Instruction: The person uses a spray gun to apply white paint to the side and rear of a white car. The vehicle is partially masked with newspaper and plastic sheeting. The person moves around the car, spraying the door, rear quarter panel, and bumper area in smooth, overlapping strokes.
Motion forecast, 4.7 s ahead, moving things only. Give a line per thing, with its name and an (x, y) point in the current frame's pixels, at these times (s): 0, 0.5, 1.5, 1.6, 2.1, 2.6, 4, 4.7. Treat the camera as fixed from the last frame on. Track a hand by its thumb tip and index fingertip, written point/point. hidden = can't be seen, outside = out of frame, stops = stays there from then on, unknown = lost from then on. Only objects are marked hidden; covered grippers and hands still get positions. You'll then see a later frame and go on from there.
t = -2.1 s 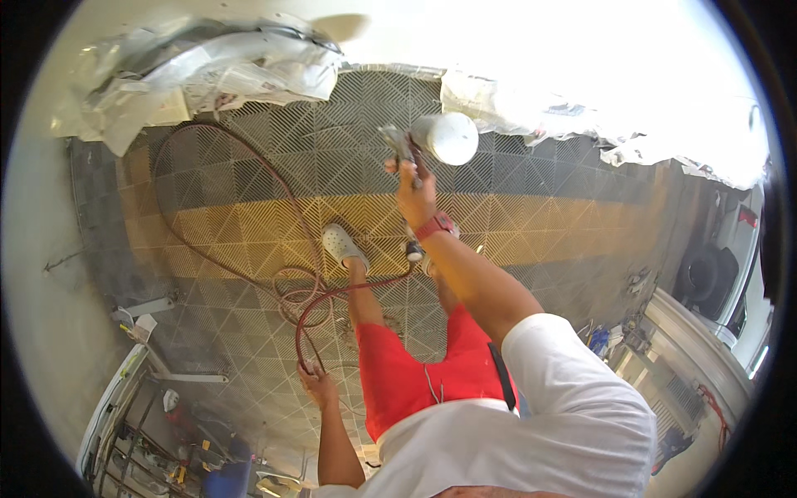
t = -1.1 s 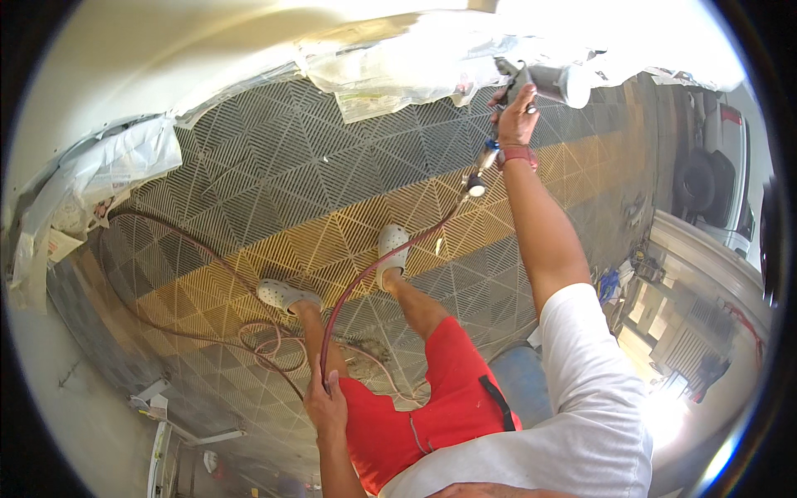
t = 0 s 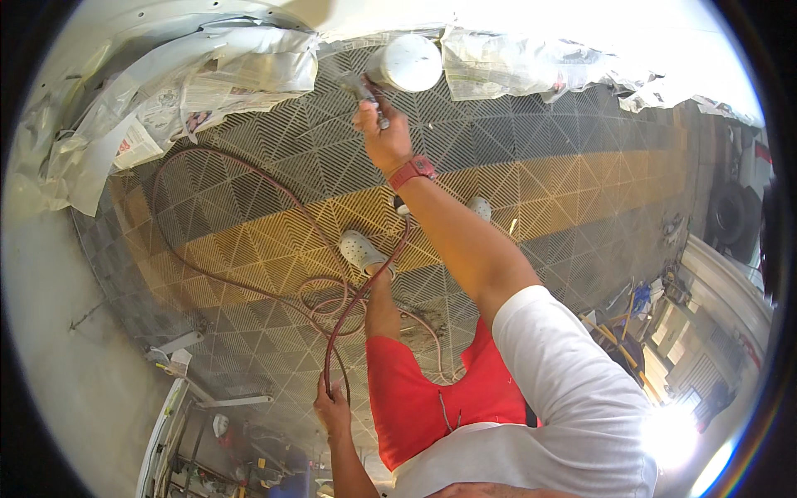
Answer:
metal spray gun with paint cup: (380, 85) (551, 78) (640, 96) (619, 86) (388, 80) (504, 62) (639, 88) (281, 73)
red air hose: (345, 314) (403, 293) (427, 278) (412, 292) (328, 333) (368, 323) (420, 282) (331, 339)
left hand: (337, 383)/(324, 372) (380, 360)/(369, 346) (397, 346)/(383, 333) (375, 359)/(365, 351) (315, 399)/(321, 399) (349, 382)/(349, 381) (393, 360)/(387, 353) (323, 398)/(324, 396)
right hand: (364, 103)/(366, 90) (545, 82)/(523, 87) (648, 93)/(620, 98) (623, 87)/(593, 93) (357, 94)/(368, 80) (486, 67)/(467, 77) (647, 92)/(611, 87) (263, 111)/(278, 88)

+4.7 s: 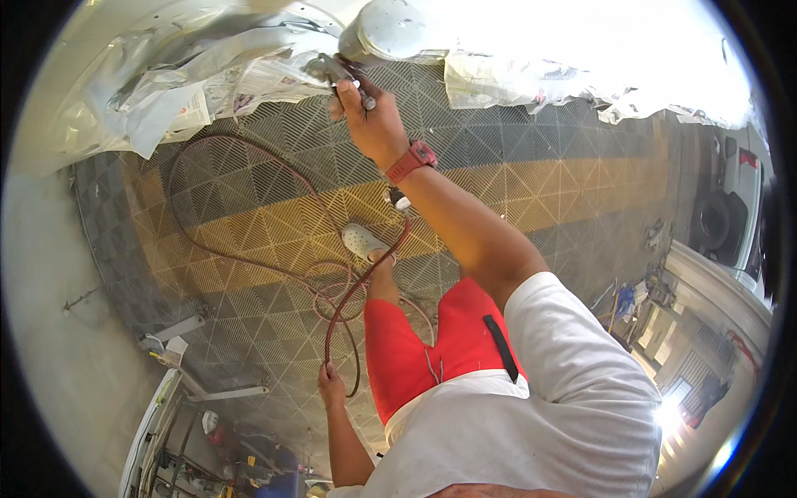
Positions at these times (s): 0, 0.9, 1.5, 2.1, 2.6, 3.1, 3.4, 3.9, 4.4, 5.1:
metal spray gun with paint cup: (357, 65) (641, 112) (679, 138) (550, 80) (337, 56) (572, 69) (653, 107) (689, 130) (678, 117) (319, 35)
red air hose: (340, 308) (464, 256) (472, 183) (354, 275) (351, 319) (476, 256) (455, 280) (495, 258) (443, 266) (326, 322)
left hand: (330, 364)/(330, 364) (442, 292)/(433, 285) (456, 216)/(437, 205) (517, 142)/(522, 145) (350, 157)/(359, 150) (478, 246)/(473, 240) (429, 305)/(418, 306) (464, 295)/(453, 295) (402, 312)/(394, 309) (314, 380)/(318, 381)
right hand: (348, 84)/(349, 75) (645, 116)/(623, 118) (687, 131)/(668, 125) (554, 88)/(524, 94) (314, 76)/(318, 89) (579, 73)/(541, 82) (661, 113)/(628, 108) (694, 128)/(674, 126) (687, 119)/(659, 117) (284, 63)/(297, 67)

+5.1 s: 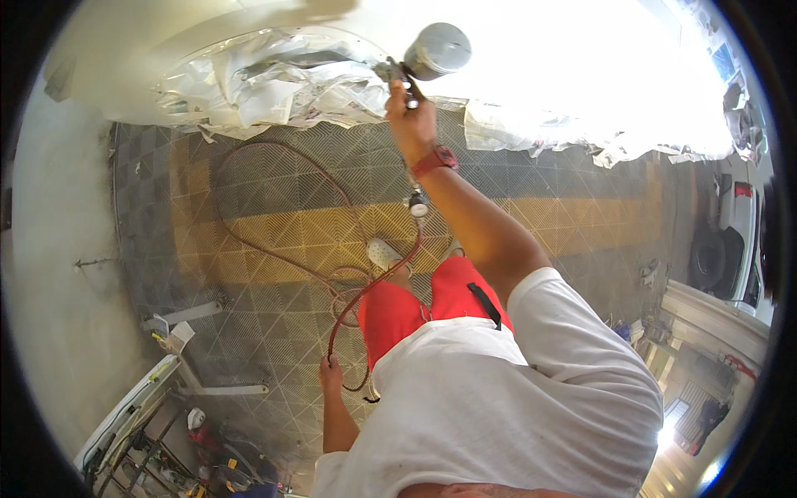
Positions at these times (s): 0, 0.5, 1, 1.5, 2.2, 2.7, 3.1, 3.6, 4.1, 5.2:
metal spray gun with paint cup: (411, 75) (386, 44) (602, 111) (658, 142) (659, 130) (528, 59) (352, 21) (488, 13) (651, 115) (695, 140)
red air hose: (351, 304) (356, 299) (430, 275) (505, 254) (472, 251) (374, 283) (342, 284) (368, 276) (455, 255) (509, 221)
left hand: (332, 355)/(333, 360) (341, 352)/(343, 357) (402, 302)/(394, 303) (481, 273)/(470, 272) (439, 277)/(428, 278) (339, 323)/(340, 327) (318, 339)/(318, 341) (341, 318)/(339, 318) (421, 276)/(410, 275) (472, 246)/(461, 246)
right hand: (395, 84)/(393, 88) (376, 51)/(368, 74) (599, 112)/(580, 125) (661, 142)/(643, 147) (664, 129)/(643, 134) (526, 59)/(503, 78) (330, 31)/(333, 37) (479, 14)/(460, 41) (650, 116)/(630, 124) (700, 137)/(681, 136)

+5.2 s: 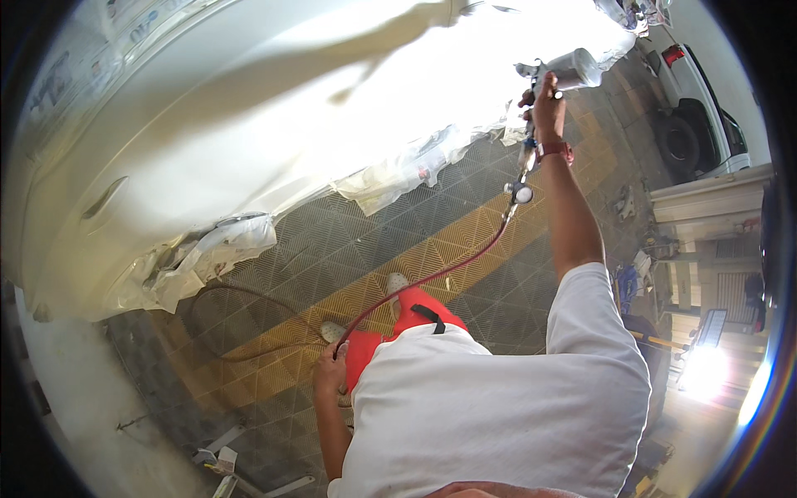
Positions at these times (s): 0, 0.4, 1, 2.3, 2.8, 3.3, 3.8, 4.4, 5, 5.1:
metal spray gun with paint cup: (548, 80) (374, 123) (140, 247) (537, 81) (597, 67) (498, 61) (195, 188) (86, 250) (354, 77) (421, 63)
red air hose: (379, 303) (330, 350) (297, 374) (384, 310) (410, 279) (338, 319) (303, 357) (284, 359) (328, 337) (339, 331)
left hand: (344, 345)/(343, 344) (304, 384)/(307, 384) (295, 420)/(301, 421) (353, 342)/(351, 339) (373, 324)/(368, 320) (302, 352)/(303, 353) (281, 394)/(286, 392) (283, 407)/(287, 404) (300, 368)/(301, 365) (307, 361)/(307, 357)
right hand: (551, 72)/(529, 90) (367, 125)/(361, 151) (133, 268)/(146, 261) (537, 83)/(518, 97) (592, 56)/(575, 70) (503, 58)/(474, 82) (187, 201)/(206, 217) (83, 260)/(104, 271) (344, 84)/(344, 115) (416, 66)/(405, 100)

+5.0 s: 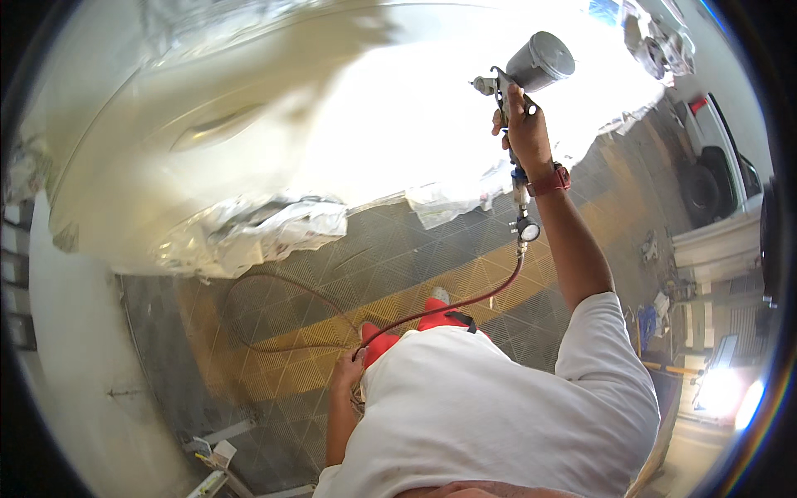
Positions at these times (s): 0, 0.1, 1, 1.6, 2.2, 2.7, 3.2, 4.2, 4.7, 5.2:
metal spray gun with paint cup: (513, 85) (546, 88) (633, 73) (440, 47) (160, 100) (380, 12) (581, 35) (583, 26) (334, 6) (138, 78)
red air hose: (398, 322) (413, 315) (475, 261) (367, 332) (326, 336) (364, 326) (446, 291) (445, 280) (358, 331) (304, 331)
left hand: (365, 350)/(363, 349) (378, 340)/(375, 339) (431, 303)/(425, 301) (328, 360)/(330, 360) (304, 379)/(309, 375) (329, 357)/(333, 357) (401, 317)/(398, 315) (396, 309)/(389, 307) (317, 362)/(323, 362) (279, 382)/(287, 376)
right hand: (510, 86)/(496, 109) (545, 89)/(530, 110) (627, 64)/(615, 76) (442, 34)/(427, 64) (149, 84)/(165, 111) outside/(371, 33) (581, 25)/(569, 48) (581, 14)/(569, 29) outside/(322, 10) (111, 30)/(114, 64)

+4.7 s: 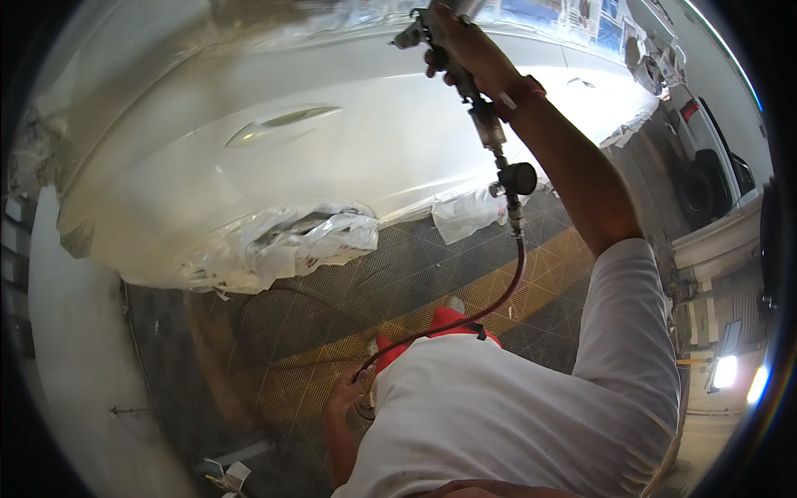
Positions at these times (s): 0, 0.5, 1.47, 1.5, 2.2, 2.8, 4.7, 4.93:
metal spray gun with paint cup: (436, 27) (222, 52) (582, 43) (588, 43) (638, 81) (621, 228) (635, 204) (651, 205)
red air hose: (406, 339) (352, 342) (493, 292) (497, 290) (518, 266) (418, 340) hidden hidden
left hand: (367, 371)/(370, 373) (326, 395)/(332, 389) (455, 325)/(444, 324) (459, 322)/(449, 322) (487, 307)/(473, 308) (387, 355)/(380, 359) (637, 206)/(632, 205) (653, 217)/(648, 218)
right hand: (435, 8)/(420, 28) outside/(192, 31) (583, 17)/(575, 35) (588, 19)/(579, 36) (629, 67)/(624, 80) (624, 228)/(606, 226) (645, 316)/(638, 328) (682, 283)/(680, 290)

